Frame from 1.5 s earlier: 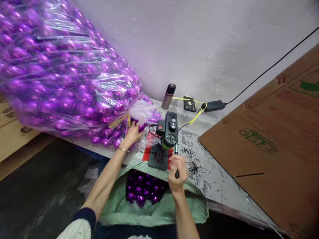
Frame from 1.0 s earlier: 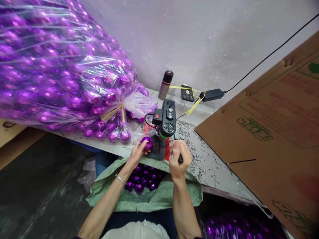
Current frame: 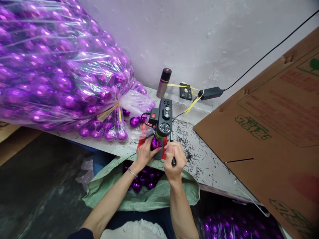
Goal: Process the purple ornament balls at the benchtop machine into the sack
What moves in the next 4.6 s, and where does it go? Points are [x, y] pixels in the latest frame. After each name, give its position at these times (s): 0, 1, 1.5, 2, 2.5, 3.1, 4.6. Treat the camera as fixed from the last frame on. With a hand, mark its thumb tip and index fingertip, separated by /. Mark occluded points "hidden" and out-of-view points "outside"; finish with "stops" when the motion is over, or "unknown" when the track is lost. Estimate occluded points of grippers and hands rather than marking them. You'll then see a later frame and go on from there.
purple ornament ball: [156, 143] [156, 143] [156, 143] [156, 143] [147, 180] hidden hidden
purple ornament ball: [134, 122] [134, 122] [134, 122] [134, 122] [134, 122] [136, 119] [154, 142]
left hand: [159, 147]/[154, 136] [159, 147]/[154, 137] [159, 147]/[154, 137] [158, 146]/[154, 136] [149, 178]/[148, 162] [139, 123]/[134, 118] [155, 148]/[154, 136]
right hand: [170, 148]/[163, 153] [166, 155]/[160, 158] [166, 155]/[161, 157] [171, 145]/[165, 151] [171, 147]/[164, 156] stops

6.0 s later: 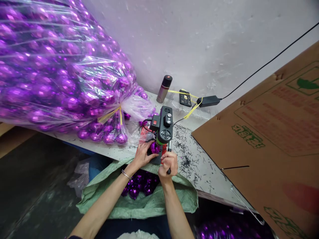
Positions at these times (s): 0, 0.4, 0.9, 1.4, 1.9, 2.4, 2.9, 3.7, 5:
purple ornament ball: [155, 147] [155, 148] [155, 148] [154, 149] [150, 155] hidden hidden hidden hidden
purple ornament ball: hidden hidden hidden hidden hidden hidden [137, 124] [146, 144] [155, 148]
black drill press lever: [168, 167] [168, 167] [165, 166] [164, 166] [178, 162] [173, 165] [174, 165] [174, 165] [169, 167]
left hand: [157, 154]/[155, 141] [157, 153]/[155, 141] [157, 153]/[155, 142] [158, 154]/[155, 141] [154, 159]/[150, 146] [138, 131]/[141, 126] [141, 127]/[137, 124] [148, 147]/[145, 139] [156, 153]/[154, 141]
right hand: [167, 160]/[161, 163] [168, 161]/[161, 164] [164, 162]/[158, 162] [162, 161]/[158, 162] [174, 150]/[168, 159] [171, 154]/[164, 162] [171, 153]/[164, 161] [170, 153]/[164, 159] [167, 159]/[161, 162]

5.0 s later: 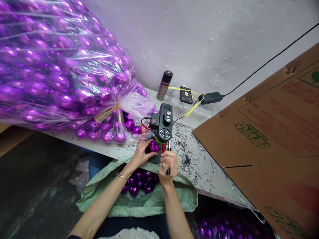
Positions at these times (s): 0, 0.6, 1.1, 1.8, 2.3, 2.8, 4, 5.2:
purple ornament ball: [155, 147] [154, 146] [152, 155] hidden hidden hidden hidden hidden
purple ornament ball: [137, 131] [137, 131] [137, 131] [136, 126] [150, 145] [155, 147] [154, 147] hidden
black drill press lever: [168, 167] [167, 167] [177, 163] [173, 166] [179, 161] [177, 163] [173, 167] [174, 165]
left hand: [156, 152]/[154, 140] [156, 152]/[154, 140] [153, 164]/[151, 150] [138, 127]/[134, 121] [152, 149]/[148, 140] [156, 153]/[155, 142] [157, 153]/[154, 141] [135, 126]/[133, 122]
right hand: [166, 159]/[160, 162] [166, 161]/[159, 163] [174, 151]/[167, 160] [170, 154]/[164, 163] [176, 146]/[169, 158] [174, 150]/[167, 159] [172, 155]/[164, 163] [172, 153]/[165, 162]

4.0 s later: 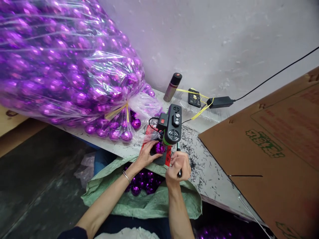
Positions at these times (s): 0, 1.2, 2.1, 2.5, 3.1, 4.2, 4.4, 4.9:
purple ornament ball: [136, 124] [138, 123] [158, 147] [161, 148] [160, 148] [159, 149] [154, 166] hidden
black drill press lever: [179, 170] [180, 167] [183, 167] [180, 168] [173, 170] [184, 165] [183, 165] [178, 167]
left hand: [161, 155]/[159, 142] [141, 126]/[140, 121] [159, 152]/[155, 142] [161, 152]/[158, 141] [161, 152]/[158, 142] [162, 152]/[158, 142] [156, 172]/[153, 157] [139, 124]/[138, 119]
right hand: [179, 158]/[170, 165] [179, 155]/[171, 164] [181, 153]/[173, 161] [178, 156]/[170, 163] [173, 162]/[166, 164] [181, 154]/[173, 161] [181, 153]/[173, 162] [177, 157]/[170, 165]

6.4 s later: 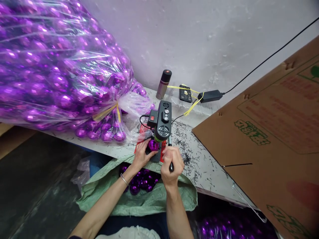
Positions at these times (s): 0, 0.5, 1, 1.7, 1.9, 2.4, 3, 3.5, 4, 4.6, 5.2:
purple ornament ball: [154, 145] [154, 145] [153, 145] [153, 146] [149, 152] [136, 184] hidden hidden hidden hidden hidden
black drill press lever: [171, 164] [166, 166] [166, 165] [175, 160] [174, 161] [173, 156] stops
large clear plastic bag of purple balls: [63, 72] [63, 72] [63, 72] [63, 72] [63, 72] [63, 72] outside outside outside outside outside
left hand: [155, 150]/[151, 140] [155, 150]/[152, 139] [156, 150]/[152, 139] [157, 149]/[151, 138] [153, 158]/[147, 145] [139, 183]/[140, 173] [85, 119]/[57, 118] [96, 113]/[82, 108] [90, 114]/[77, 109] [119, 138]/[121, 128] [134, 150]/[138, 143]
right hand: [168, 152]/[162, 160] [165, 159]/[158, 162] [165, 159]/[158, 162] [171, 147]/[164, 154] [172, 147]/[164, 155] [139, 159]/[139, 155] [112, 108]/[112, 111] [118, 112]/[113, 113] [112, 120]/[108, 118] [119, 153]/[113, 144] [138, 191]/[133, 187]

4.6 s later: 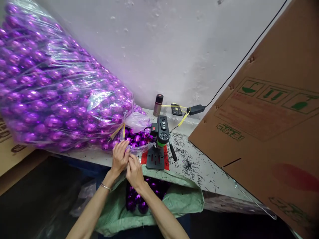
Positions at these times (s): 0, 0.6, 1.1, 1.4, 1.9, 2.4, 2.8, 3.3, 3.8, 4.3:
large clear plastic bag of purple balls: [57, 93] [82, 103] [106, 98] stops
green woven sack: [151, 201] [151, 202] [151, 203] [156, 204] [156, 204] [154, 198] [154, 198] [155, 198] [158, 196] [159, 194]
left hand: [128, 149]/[129, 141] [141, 161]/[143, 155] [140, 159]/[141, 155] [140, 158]/[141, 154] [140, 160]/[141, 155] [139, 160]/[141, 155] [138, 190]/[141, 188] [141, 192]/[143, 187] [148, 142]/[144, 139] [143, 146]/[138, 138]
right hand: [129, 162]/[124, 155] [148, 202]/[142, 200] [138, 235]/outside [145, 226]/[148, 238] [139, 235]/[140, 235] unknown

